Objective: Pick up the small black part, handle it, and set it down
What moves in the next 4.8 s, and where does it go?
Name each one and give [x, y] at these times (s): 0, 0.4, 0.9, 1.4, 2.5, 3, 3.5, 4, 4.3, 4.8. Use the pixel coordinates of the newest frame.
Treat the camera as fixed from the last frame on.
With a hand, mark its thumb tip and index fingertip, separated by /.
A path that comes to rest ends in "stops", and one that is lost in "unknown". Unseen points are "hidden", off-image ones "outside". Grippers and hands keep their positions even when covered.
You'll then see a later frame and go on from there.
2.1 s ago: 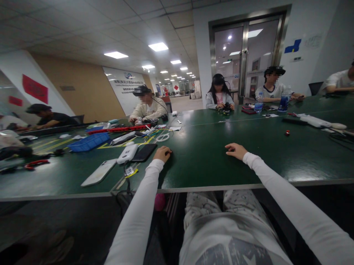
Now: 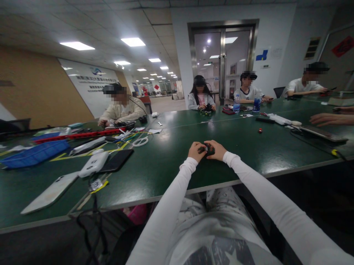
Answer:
black computer mouse: [208, 150] [208, 151] [207, 152] [207, 150] [137, 162] [139, 161] [140, 162] stops
small black part: hidden hidden [177, 139] [202, 148] hidden hidden hidden hidden hidden hidden
left hand: [206, 152]/[206, 148] [205, 152]/[205, 147] [180, 141]/[178, 139] [203, 151]/[203, 148] [137, 158]/[134, 157] [138, 158]/[136, 157] [139, 158]/[136, 157] [132, 159]/[130, 158] [136, 159]/[135, 158] [137, 160]/[135, 159]

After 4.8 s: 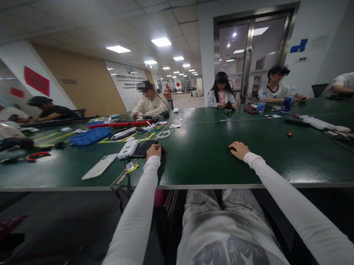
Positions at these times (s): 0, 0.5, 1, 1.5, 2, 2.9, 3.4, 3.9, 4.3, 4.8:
black computer mouse: [161, 151] [161, 150] [161, 150] [161, 150] [177, 147] [226, 148] [227, 148] [226, 149] [227, 149] [216, 144]
left hand: [161, 148]/[159, 147] [161, 148]/[160, 147] [161, 148]/[160, 147] [162, 149]/[161, 148] [178, 148]/[178, 146] [223, 149]/[223, 146] [224, 148]/[224, 146] [211, 137]/[210, 136] [210, 137]/[208, 137] [216, 143]/[216, 141]
right hand: [232, 150]/[229, 147] [232, 150]/[229, 147] [232, 150]/[229, 147] [232, 151]/[229, 147] [231, 150]/[229, 147] [226, 155]/[224, 143] [226, 155]/[224, 144] [226, 156]/[224, 145] [226, 156]/[224, 144] [229, 151]/[226, 140]

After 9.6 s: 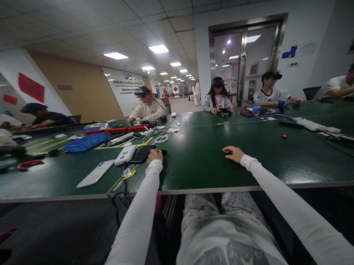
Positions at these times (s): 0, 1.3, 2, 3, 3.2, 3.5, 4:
black computer mouse: [163, 153] [189, 151] [224, 153] stops
small black part: hidden hidden hidden hidden [217, 146] [204, 142] [220, 147]
left hand: [161, 151]/[158, 152] [192, 151]/[191, 150] [222, 153]/[222, 150] [220, 150]/[220, 148] [217, 146]/[217, 145] [204, 141]/[203, 140] [220, 148]/[219, 146]

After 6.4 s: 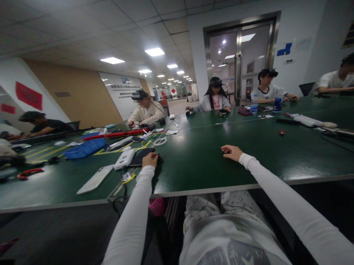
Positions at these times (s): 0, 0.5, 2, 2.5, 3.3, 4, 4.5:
black computer mouse: [157, 158] [157, 158] [223, 151] stops
left hand: [157, 157]/[156, 155] [157, 157]/[157, 155] [218, 152]/[219, 149] [218, 152]/[219, 149] [219, 152]/[219, 149] [218, 151]/[218, 148] [208, 141]/[207, 140]

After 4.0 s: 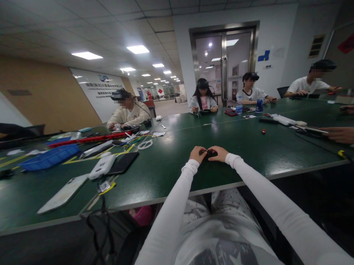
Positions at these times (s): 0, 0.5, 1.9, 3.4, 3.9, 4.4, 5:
black computer mouse: [211, 154] [209, 155] [160, 156] [136, 166] [137, 166] [144, 164] [210, 155]
left hand: [206, 153]/[206, 150] [195, 144]/[195, 143] [159, 153]/[156, 154] [134, 163]/[132, 164] [137, 165]/[133, 165] [144, 164]/[142, 163] [204, 155]/[204, 152]

